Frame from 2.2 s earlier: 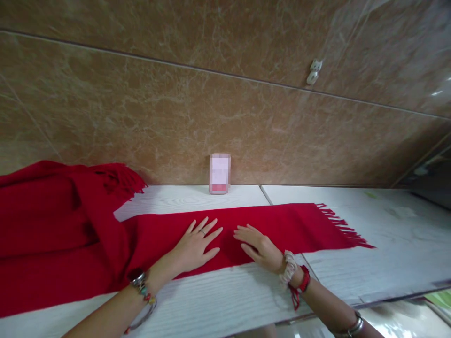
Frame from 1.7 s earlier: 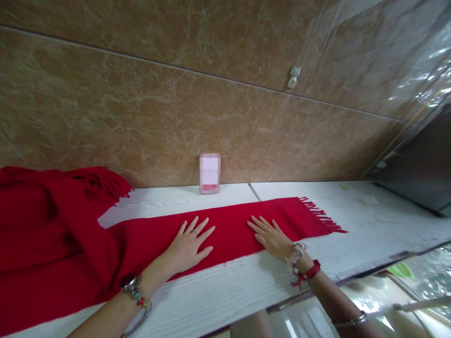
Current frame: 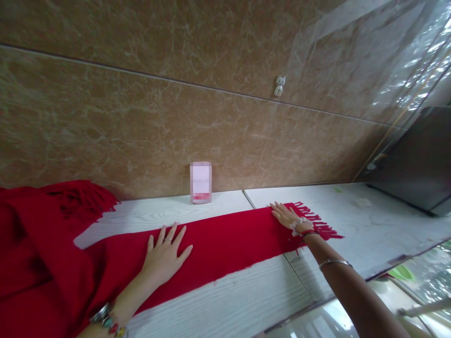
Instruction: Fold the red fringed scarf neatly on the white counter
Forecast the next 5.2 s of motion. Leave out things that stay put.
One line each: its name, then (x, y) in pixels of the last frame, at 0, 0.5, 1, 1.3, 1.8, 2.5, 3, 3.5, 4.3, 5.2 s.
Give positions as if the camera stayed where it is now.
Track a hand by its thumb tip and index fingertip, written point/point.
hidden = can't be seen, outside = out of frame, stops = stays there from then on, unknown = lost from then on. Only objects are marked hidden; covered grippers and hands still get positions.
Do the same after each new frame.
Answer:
red fringed scarf: (151, 261) (171, 254) (170, 257) (164, 260) (151, 262) (141, 267) (141, 267) (145, 267) (145, 266) (140, 267)
left hand: (188, 247)/(183, 229) (203, 243)/(201, 226) (209, 256)/(209, 234) unknown
right hand: (274, 213)/(267, 207) (271, 218)/(265, 210) (272, 231)/(264, 218) (293, 231)/(285, 220) (225, 233)/(220, 220) (193, 245)/(190, 230) (188, 253)/(186, 233) (186, 251)/(186, 232) (207, 233)/(208, 219) unknown

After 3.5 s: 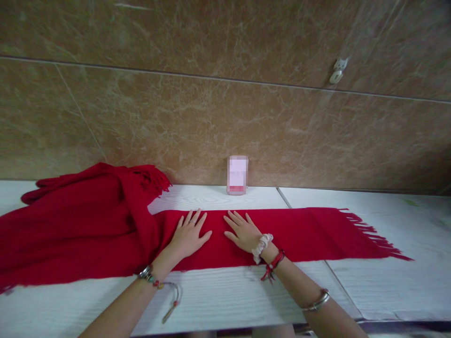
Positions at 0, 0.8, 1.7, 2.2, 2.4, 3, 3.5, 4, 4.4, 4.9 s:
left hand: (209, 232)/(205, 214) (209, 229)/(204, 213) (210, 233)/(208, 215) (214, 237)/(211, 219) (212, 231)/(202, 216) (195, 240)/(187, 223) (224, 230)/(219, 215) (181, 233)/(180, 218) (184, 265)/(192, 242) (225, 223)/(222, 209)
right hand: (224, 233)/(223, 218) (241, 222)/(242, 210) unknown

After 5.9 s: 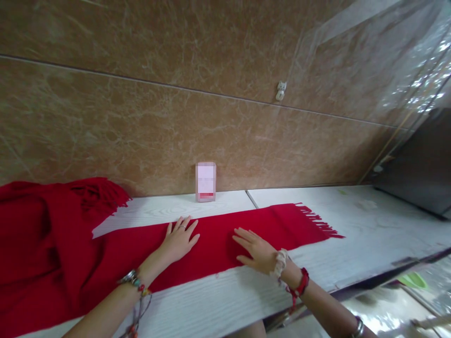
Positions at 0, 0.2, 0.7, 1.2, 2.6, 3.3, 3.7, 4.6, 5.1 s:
red fringed scarf: (161, 253) (162, 253) (161, 255) (165, 252) (238, 237) (247, 241) (247, 243) (236, 242) (231, 239)
left hand: (196, 235)/(196, 222) (202, 225)/(206, 217) (213, 218)/(214, 220) (221, 215)/(223, 214) (300, 194)/(298, 194) (285, 194)/(290, 189) (291, 196)/(295, 196) (285, 206)/(286, 198) (289, 215)/(284, 206)
right hand: (239, 256)/(232, 238) (228, 273)/(219, 256) (231, 255)/(233, 263) (235, 256)/(235, 266) (341, 225)/(331, 228) (334, 218)/(325, 216) (333, 229)/(321, 219) (333, 233)/(317, 223) (295, 211)/(289, 203)

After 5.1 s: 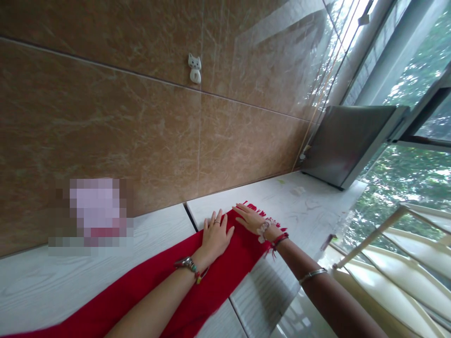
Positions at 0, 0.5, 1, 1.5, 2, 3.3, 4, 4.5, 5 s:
red fringed scarf: (151, 291) (132, 303) (115, 324) outside outside outside outside outside outside
left hand: (231, 227)/(226, 215) (223, 245)/(216, 227) (221, 252)/(212, 233) (165, 286)/(178, 261) outside/(141, 331) outside/(69, 336) outside outside unknown
right hand: (238, 218)/(232, 210) (244, 216)/(240, 208) (228, 226)/(222, 217) (235, 226)/(230, 217) (235, 228)/(228, 222) (121, 309)/(121, 277) (119, 311)/(97, 322) (126, 315)/(96, 323) (118, 320)/(97, 328)

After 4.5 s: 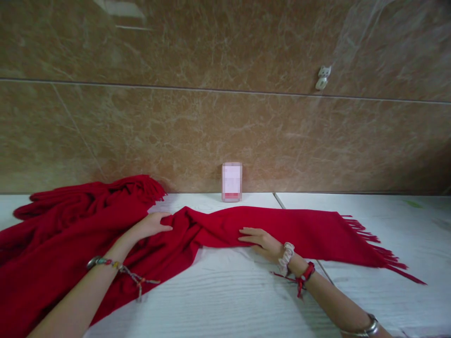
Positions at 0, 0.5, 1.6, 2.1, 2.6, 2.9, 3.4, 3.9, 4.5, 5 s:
left hand: (168, 224)/(170, 218) (134, 209)/(144, 208) (173, 225)/(190, 218) (215, 263)/(224, 237) (216, 254)/(227, 242) (205, 243)/(215, 244) (208, 242)/(216, 242) (207, 240)/(214, 244) (205, 240)/(215, 241) (209, 261)/(226, 257)
right hand: (251, 246)/(237, 241) (249, 246)/(238, 244) (253, 242)/(240, 238) (292, 226)/(290, 215) (303, 229)/(297, 219) (241, 257)/(232, 238) (242, 242)/(238, 244) (249, 239)/(245, 241) (254, 242)/(247, 242) (261, 261)/(248, 249)

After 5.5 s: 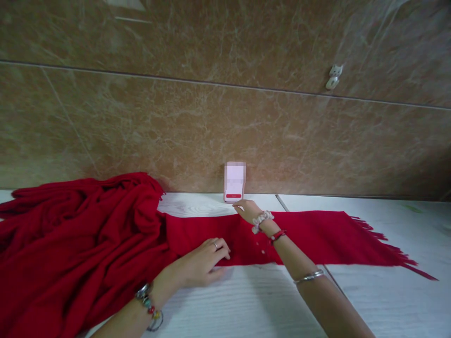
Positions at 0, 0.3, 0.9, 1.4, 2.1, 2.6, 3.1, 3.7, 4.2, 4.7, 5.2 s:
left hand: (224, 269)/(231, 263) (223, 274)/(230, 263) (225, 276)/(231, 263) (227, 278)/(230, 263) (226, 284)/(231, 264) (224, 287)/(233, 263) (231, 279)/(238, 260) (229, 270)/(234, 252) (251, 240)/(250, 225) (251, 245)/(255, 237) (254, 258)/(262, 253)
right hand: (237, 209)/(232, 211) (230, 224)/(228, 220) (238, 218)/(232, 223) (232, 224)/(233, 223) (234, 204)/(230, 203) (237, 211)/(235, 211) (240, 204)/(238, 198) (247, 240)/(243, 224) (258, 237)/(255, 223) (279, 263)/(264, 243) (282, 256)/(276, 257)

